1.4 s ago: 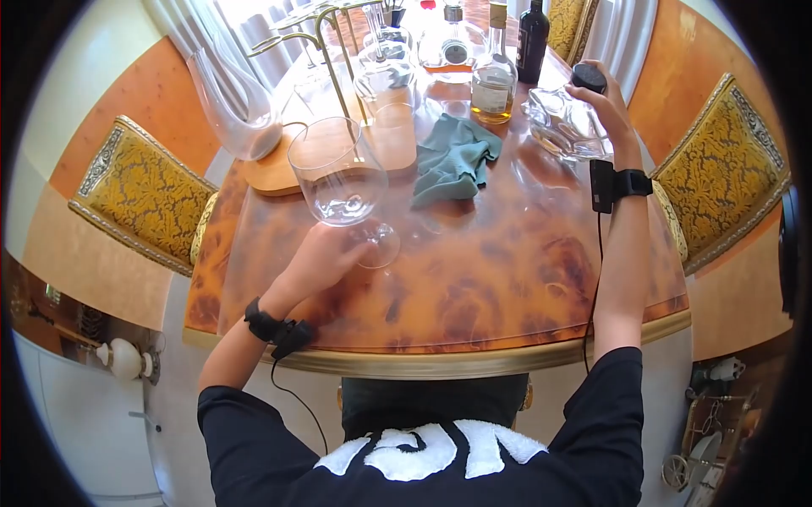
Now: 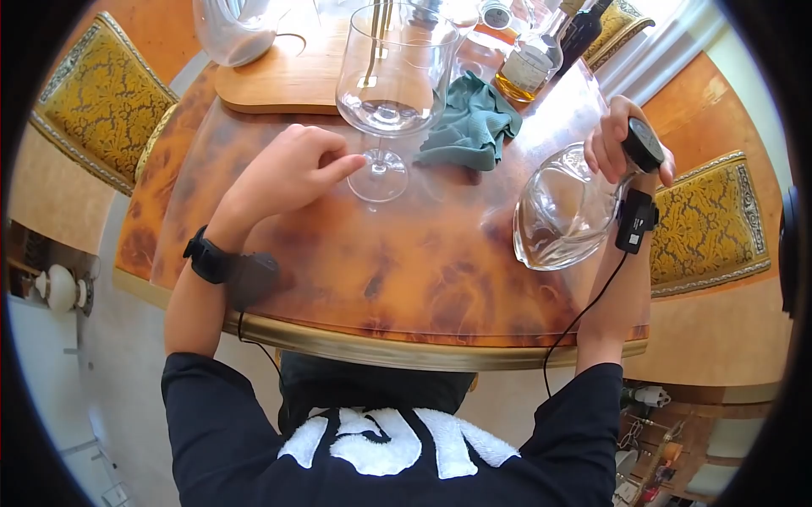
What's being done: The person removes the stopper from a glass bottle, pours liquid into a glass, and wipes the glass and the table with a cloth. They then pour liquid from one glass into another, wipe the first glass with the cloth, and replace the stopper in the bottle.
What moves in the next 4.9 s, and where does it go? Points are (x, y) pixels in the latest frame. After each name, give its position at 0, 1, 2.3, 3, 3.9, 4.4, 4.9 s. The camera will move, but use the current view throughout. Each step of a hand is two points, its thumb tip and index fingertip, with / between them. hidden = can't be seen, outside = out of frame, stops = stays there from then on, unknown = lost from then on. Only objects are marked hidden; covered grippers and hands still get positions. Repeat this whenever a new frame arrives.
clear sculpted glass bottle: (568, 205) (567, 261) (565, 247) (582, 247) (586, 233) stops
black-topped bottle stopper: (641, 146) (655, 213) (648, 209) (651, 198) (647, 185) (647, 189) (644, 180)
left hand: (356, 162)/(335, 169) (619, 285)/(622, 169) (617, 245)/(603, 211) (624, 247)/(609, 196) (612, 227)/(605, 195) (617, 229)/(592, 189) (614, 229)/(592, 186)
right hand: (675, 189)/(620, 128) (641, 201)/(640, 180) (614, 225)/(637, 183) (610, 192)/(660, 204) (620, 208)/(631, 155) (627, 233)/(623, 158) (608, 193)/(645, 163)

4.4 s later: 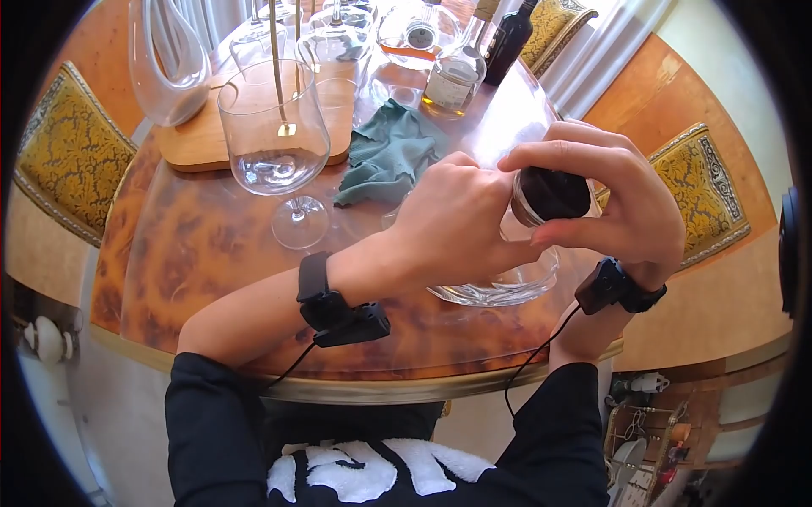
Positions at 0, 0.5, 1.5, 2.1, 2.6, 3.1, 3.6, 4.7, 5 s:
clear sculpted glass bottle: (497, 253) (496, 252) (496, 254) (496, 254) (495, 250) (493, 250) (492, 251) (477, 281) (473, 286)
black-topped bottle stopper: (553, 194) (554, 183) (548, 188) (547, 187) (559, 184) (545, 179) (550, 187) (547, 206) (543, 214)
left hand: (538, 242)/(505, 203) (533, 244)/(505, 200) (543, 241)/(513, 200) (536, 237)/(506, 188) (543, 241)/(509, 187) (542, 242)/(506, 191) (538, 237)/(502, 188) (525, 275)/(493, 233) (519, 280)/(499, 233)
right hand: (536, 249)/(518, 165) (508, 208)/(555, 163) (518, 201)/(524, 166) (516, 213)/(519, 141) (681, 110)/(653, 114) (514, 149)/(538, 151) (532, 121)/(569, 125) (508, 226)/(522, 174) (507, 250)/(515, 181)

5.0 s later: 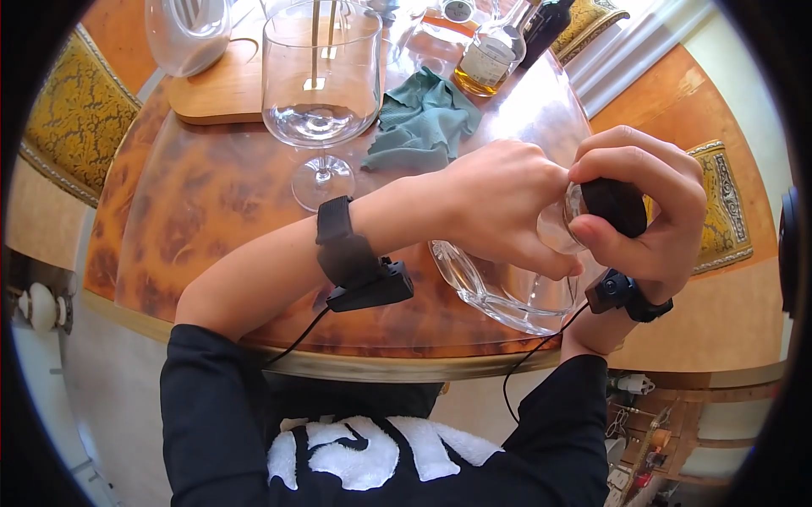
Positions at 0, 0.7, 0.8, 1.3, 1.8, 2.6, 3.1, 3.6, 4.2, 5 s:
clear sculpted glass bottle: (514, 269) (505, 271) (505, 271) (508, 271) (513, 272) (542, 272) (542, 273) (536, 273) (540, 273) (549, 279)
black-topped bottle stopper: (612, 208) (612, 215) (611, 215) (615, 208) (748, 167) (581, 148) (626, 116) (519, 71) (529, 128) (482, 123)
teal cloth: (421, 123) (421, 123) (421, 123) (421, 123) (421, 123) (421, 123) (421, 123) (421, 123) (444, 125) (435, 110)
left hand: (562, 267)/(544, 217) (562, 281)/(539, 217) (562, 281)/(536, 217) (560, 281)/(539, 222) (564, 277)/(566, 220) (559, 277)/(565, 233) (560, 276)/(567, 232) (568, 275)/(575, 227) (565, 281)/(568, 232) (566, 276)/(570, 235)
right hand: (574, 237)/(586, 170) (589, 248)/(589, 184) (587, 244)/(588, 179) (556, 215)/(593, 163) (767, 187)/(727, 126) (562, 156)/(576, 147) (606, 112)/(614, 103) (499, 94)/(506, 57) (524, 152)/(514, 117) (471, 137)/(476, 104)

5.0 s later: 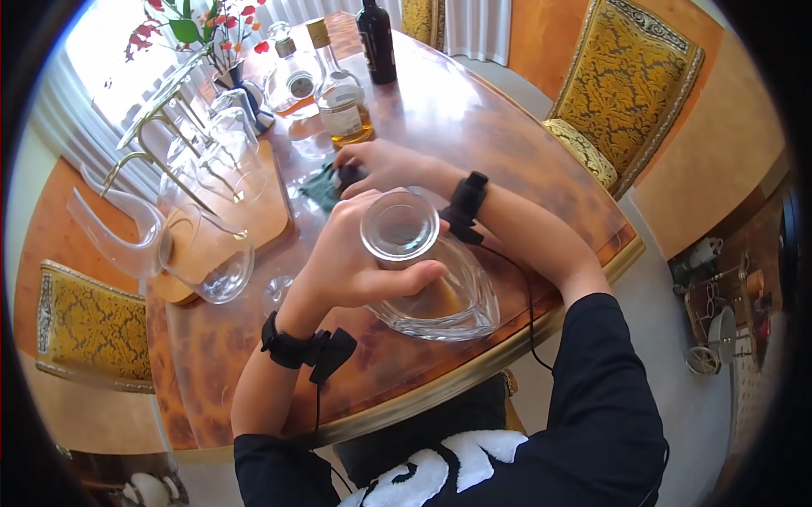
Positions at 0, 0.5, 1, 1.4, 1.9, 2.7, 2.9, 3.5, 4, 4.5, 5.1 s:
clear sculpted glass bottle: (429, 281) (422, 284) (411, 288) (389, 285) (346, 222) (277, 94) (276, 81) (230, 87) (205, 91) (165, 111) (154, 105)
black-topped bottle stopper: (350, 177) (460, 105) (460, 120) (460, 120) hidden hidden hidden hidden hidden hidden hidden
teal cloth: (325, 188) (365, 189) stops
left hand: (438, 271)/(432, 228) (433, 272)/(424, 223) (434, 276)/(425, 226) (417, 258)/(402, 203) (185, 172)/(254, 182) (154, 207)/(197, 87) (182, 196)/(199, 89) (152, 184)/(196, 121) (124, 202)/(188, 139) (97, 232)/(170, 148) (79, 243)/(162, 140)
right hand: (355, 191)/(346, 160) (458, 116)/(461, 94) (494, 44)/(480, 23) (521, 167)/(517, 124) (436, 340)/(425, 201) (447, 102)/(420, 45) (444, 42)/(394, 22) outside outside outside outside

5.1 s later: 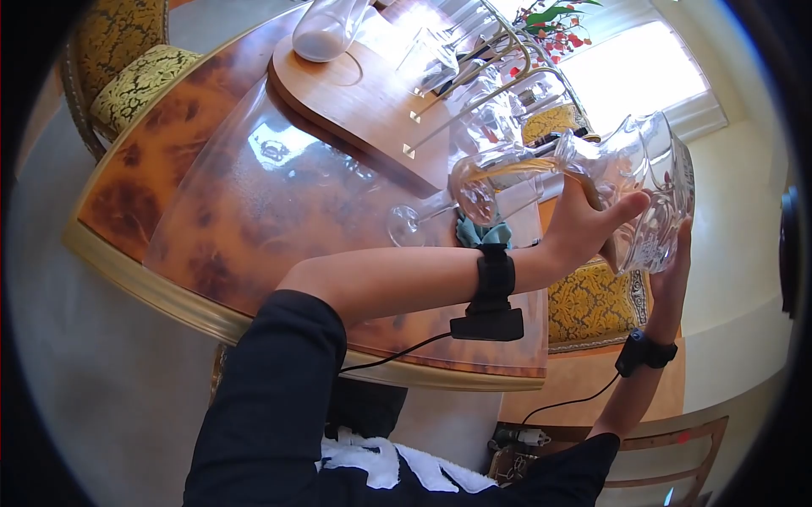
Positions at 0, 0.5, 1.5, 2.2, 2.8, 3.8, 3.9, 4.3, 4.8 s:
clear sculpted glass bottle: (631, 184) (644, 179) (630, 151) (635, 135) (629, 126) (617, 130) (617, 130) (608, 124) (619, 135)
left hand: (641, 199)/(602, 169) (645, 189)/(602, 164) (614, 145)/(584, 153) (591, 120)/(573, 154) (564, 93)/(556, 139) (539, 95)/(552, 144) (548, 100)/(556, 147) (592, 103)/(528, 153) (566, 108)/(581, 146)
right hand: (686, 218)/(671, 191) (700, 207)/(681, 181) (693, 137)/(667, 132) (680, 96)/(665, 102) (670, 79)/(665, 75) (650, 75)/(641, 68) (649, 75)/(639, 68) unknown

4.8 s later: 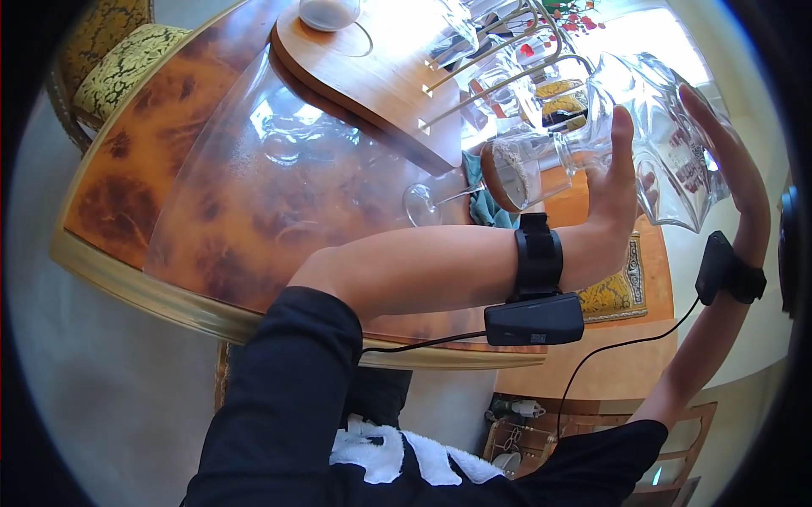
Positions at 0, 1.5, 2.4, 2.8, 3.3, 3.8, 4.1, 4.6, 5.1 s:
clear sculpted glass bottle: (651, 137) (561, 264) (554, 214) (544, 203) (552, 238) (566, 268) (573, 273) (563, 285) (552, 280)
left hand: (621, 114)/(610, 139) (572, 264)/(535, 244) (550, 292)/(531, 287) (552, 284)/(540, 282) (534, 289)/(521, 287) (559, 288)/(540, 260) (575, 307)/(561, 251) (547, 318)/(557, 267) (534, 306)/(545, 258)
right hand: (692, 99)/(678, 81) (587, 289)/(566, 271) (560, 193)/(576, 186) (547, 181)/(567, 171) (577, 227)/(577, 229) (575, 294)/(560, 270) (575, 309)/(559, 276) (572, 311)/(563, 281) (561, 305)/(558, 275)

